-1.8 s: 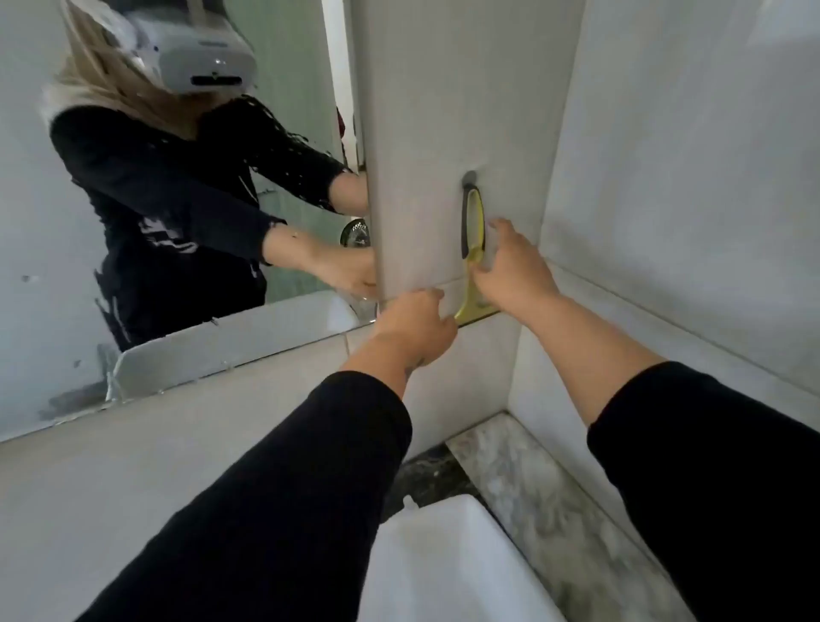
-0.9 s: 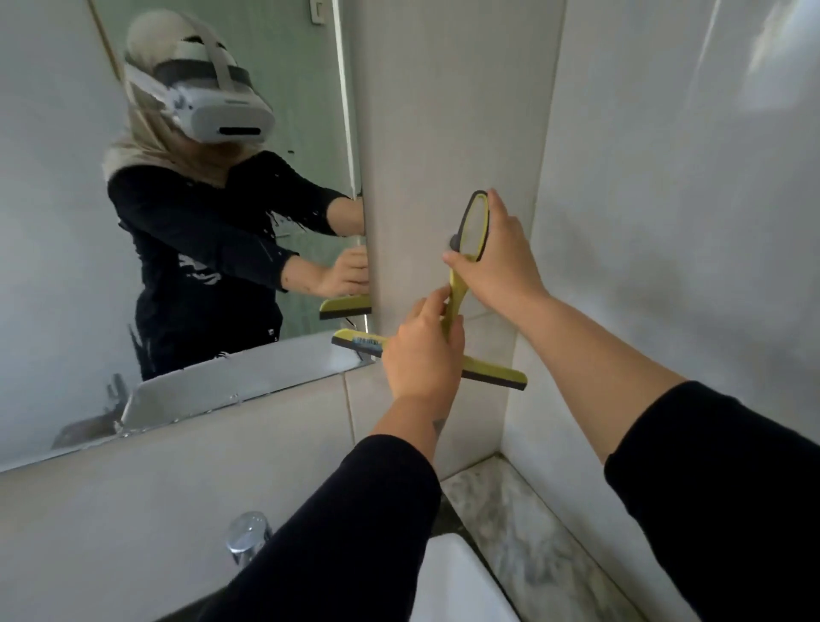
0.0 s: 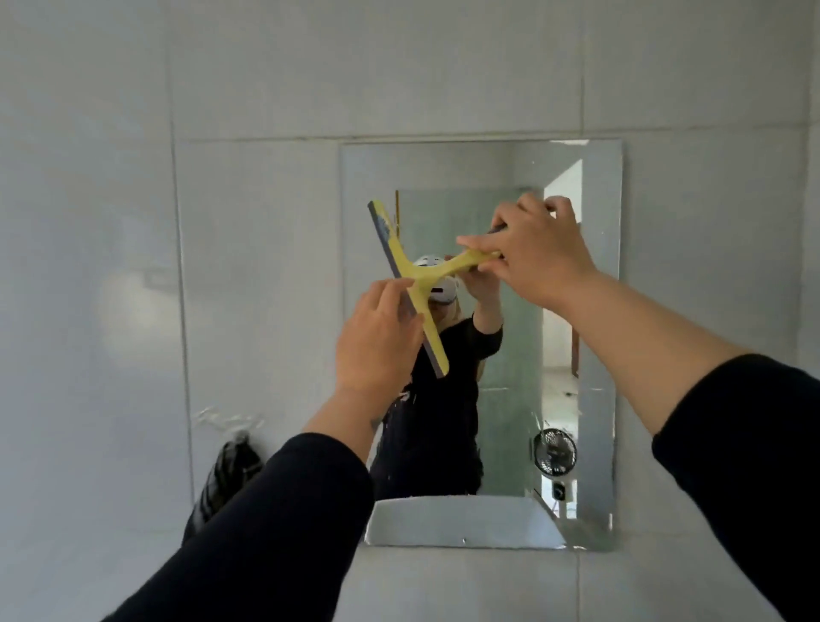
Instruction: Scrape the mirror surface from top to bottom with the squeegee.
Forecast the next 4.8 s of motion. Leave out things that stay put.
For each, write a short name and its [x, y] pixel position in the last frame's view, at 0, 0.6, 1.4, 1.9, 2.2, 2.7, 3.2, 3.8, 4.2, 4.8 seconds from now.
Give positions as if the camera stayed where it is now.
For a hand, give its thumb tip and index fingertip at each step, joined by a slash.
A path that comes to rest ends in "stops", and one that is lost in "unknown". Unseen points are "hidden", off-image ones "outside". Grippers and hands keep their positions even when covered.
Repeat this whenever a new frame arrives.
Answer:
yellow squeegee: [442, 269] [377, 147] [484, 175] [574, 179] [596, 188] [562, 226] [450, 235] [421, 242] [467, 232] [568, 263]
left hand: [418, 309]/[412, 281] [412, 300]/[381, 259] [455, 322]/[427, 268] [461, 327]/[441, 272] [462, 329]/[440, 274] [463, 330]/[445, 276] [424, 349]/[388, 304] [420, 355]/[383, 306] stops
right hand: [479, 254]/[457, 233] [404, 143]/[368, 122] [514, 176]/[479, 152] [597, 195]/[572, 167] [604, 199]/[600, 171] [552, 239]/[565, 209] [441, 249]/[458, 219] [440, 253]/[414, 217] [494, 240]/[459, 211] [577, 282]/[566, 247]

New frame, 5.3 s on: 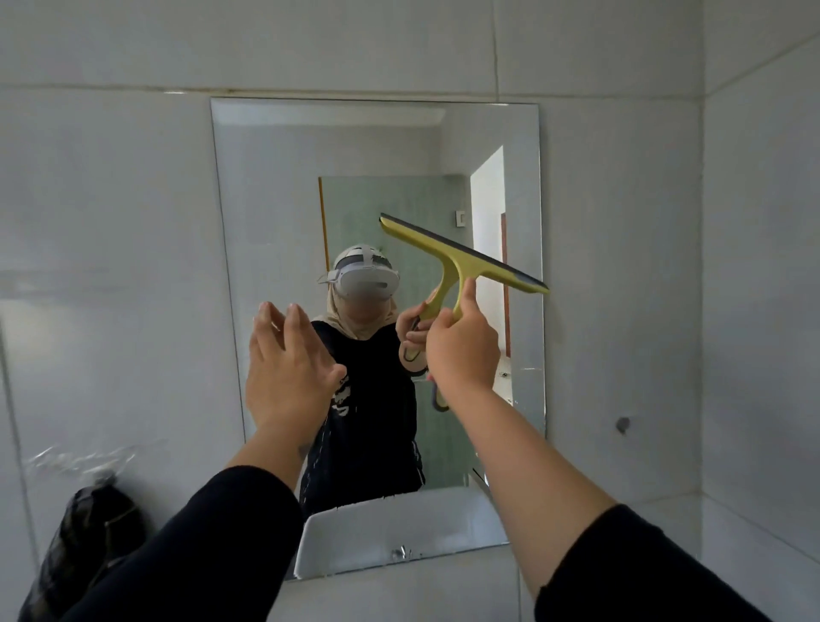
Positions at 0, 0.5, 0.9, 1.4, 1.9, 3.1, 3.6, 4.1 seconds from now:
yellow squeegee: [466, 287] [369, 307] [326, 331] [417, 335] [487, 350] [336, 459] [399, 458] [489, 474]
left hand: [341, 363]/[288, 307] [283, 335]/[256, 293] [257, 349]/[244, 317] [317, 379]/[293, 338] [335, 429]/[304, 379] [265, 467]/[242, 422] [329, 520]/[303, 471] [350, 555]/[320, 492]
right hand: [450, 304]/[473, 271] [354, 331]/[377, 290] [346, 364]/[322, 314] [445, 358]/[410, 317] [496, 377]/[487, 332] [336, 499]/[336, 440] [433, 493]/[396, 440] [502, 512]/[486, 460]

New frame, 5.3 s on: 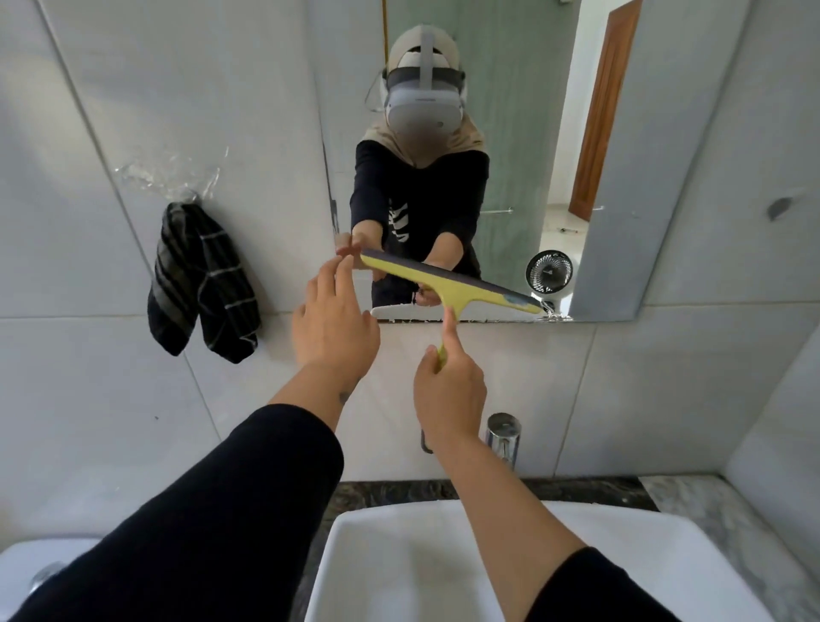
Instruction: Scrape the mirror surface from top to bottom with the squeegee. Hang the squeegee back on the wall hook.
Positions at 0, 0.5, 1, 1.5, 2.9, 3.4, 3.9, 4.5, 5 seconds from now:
yellow squeegee: [450, 318] [438, 321] [565, 310] [665, 329] [815, 299] [789, 292] [776, 296] [801, 271] hidden
black plaid towel: [202, 282] [202, 282] [202, 282] [202, 282] [202, 282] [202, 282] [202, 282] [202, 282] [228, 288]
left hand: [364, 311]/[346, 258] [372, 344]/[359, 295] [481, 346]/[482, 289] [566, 355]/[570, 306] [752, 350]/[779, 292] [739, 373]/[760, 306] [707, 360]/[713, 324] [418, 317]/[423, 298] [180, 271]/[160, 219]
right hand: [434, 344]/[449, 298] [467, 355]/[438, 297] [582, 340]/[549, 289] [657, 356]/[633, 310] [819, 242]/outside [746, 247]/[776, 209] [727, 279]/[762, 220] [443, 280]/[438, 271] [205, 247]/[202, 206]

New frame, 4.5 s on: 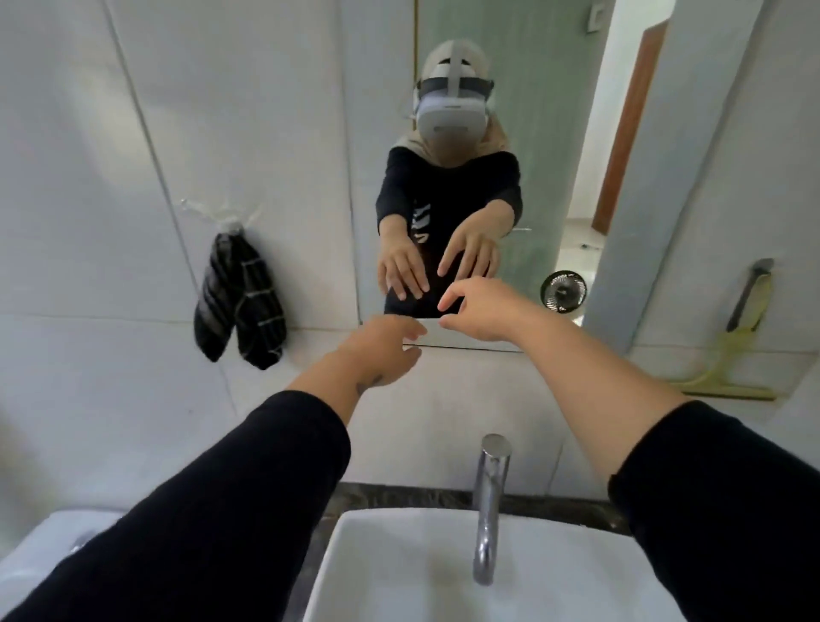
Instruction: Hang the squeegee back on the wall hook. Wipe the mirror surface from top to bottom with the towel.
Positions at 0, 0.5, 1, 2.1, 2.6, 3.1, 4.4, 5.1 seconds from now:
black plaid towel: [240, 301] [248, 303] [250, 262] outside outside outside outside [525, 13]
left hand: [416, 345]/[423, 327] [216, 292]/[202, 247] [208, 221]/[208, 175] [365, 27]/outside [379, 29]/outside [448, 15]/outside [365, 65]/outside [406, 107]/[362, 27]
right hand: [439, 316]/[437, 306] [238, 274]/[237, 237] [234, 206]/[241, 171] outside outside outside outside outside

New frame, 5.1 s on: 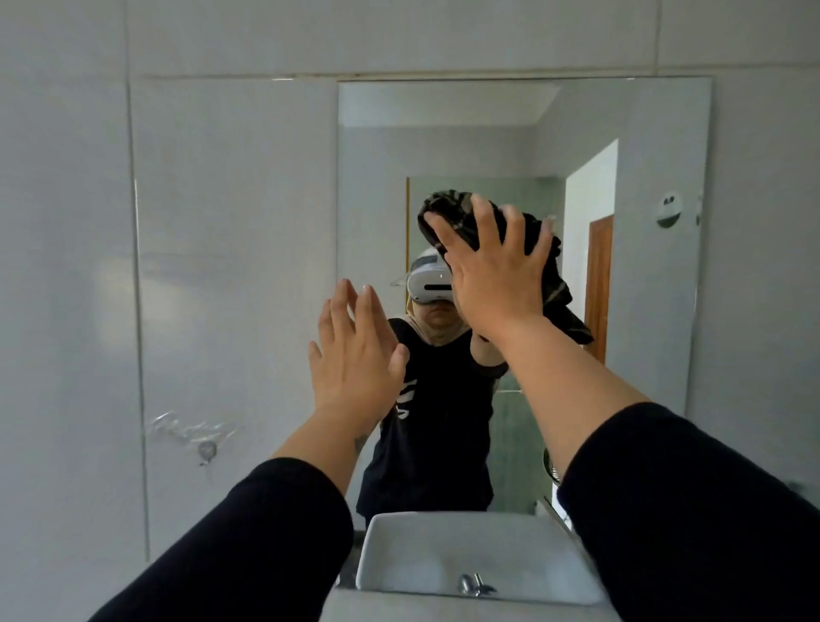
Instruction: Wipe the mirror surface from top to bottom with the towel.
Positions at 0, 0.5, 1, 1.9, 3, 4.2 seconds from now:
black plaid towel: [505, 267] [632, 303] [584, 324] [469, 374] [556, 415] [566, 476]
left hand: [403, 340]/[364, 281] [401, 349]/[361, 285] [402, 338]/[367, 284] [358, 401]/[345, 343] [379, 408]/[354, 353] [365, 512]/[337, 437]
right hand: [458, 260]/[439, 209] [609, 282]/[626, 240] [561, 299]/[588, 258] [430, 383]/[396, 328] [530, 394]/[545, 351] [538, 467]/[532, 420]

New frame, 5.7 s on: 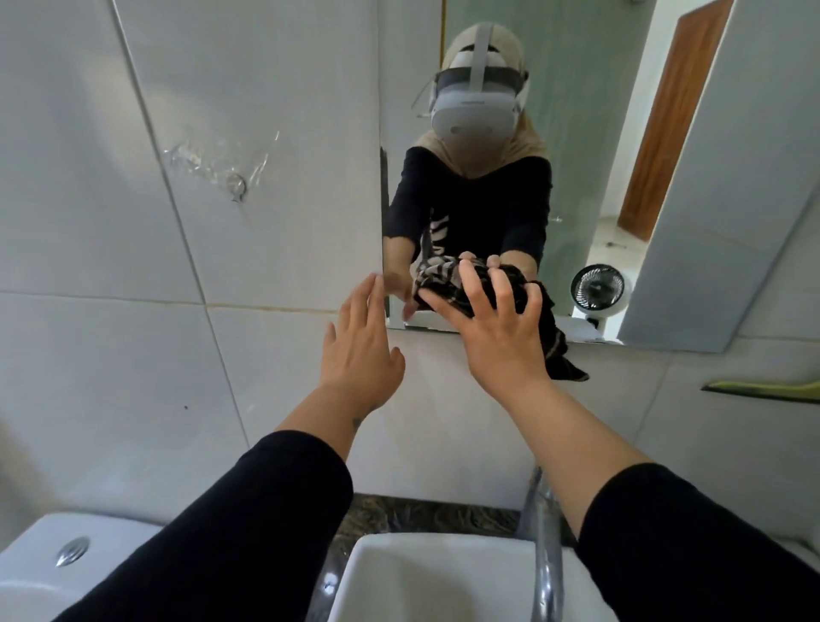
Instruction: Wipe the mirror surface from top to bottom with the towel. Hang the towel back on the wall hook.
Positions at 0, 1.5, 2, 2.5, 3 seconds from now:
black plaid towel: [502, 312] [436, 362] [285, 291] [247, 255] [247, 272]
left hand: [396, 344]/[373, 273] [348, 343]/[352, 304] [239, 235]/[234, 224] [188, 196]/[209, 171] [211, 259]/[209, 205]
right hand: [484, 326]/[430, 280] [420, 378]/[399, 315] [291, 237]/[268, 183] [271, 196]/[242, 154] [280, 246]/[259, 194]

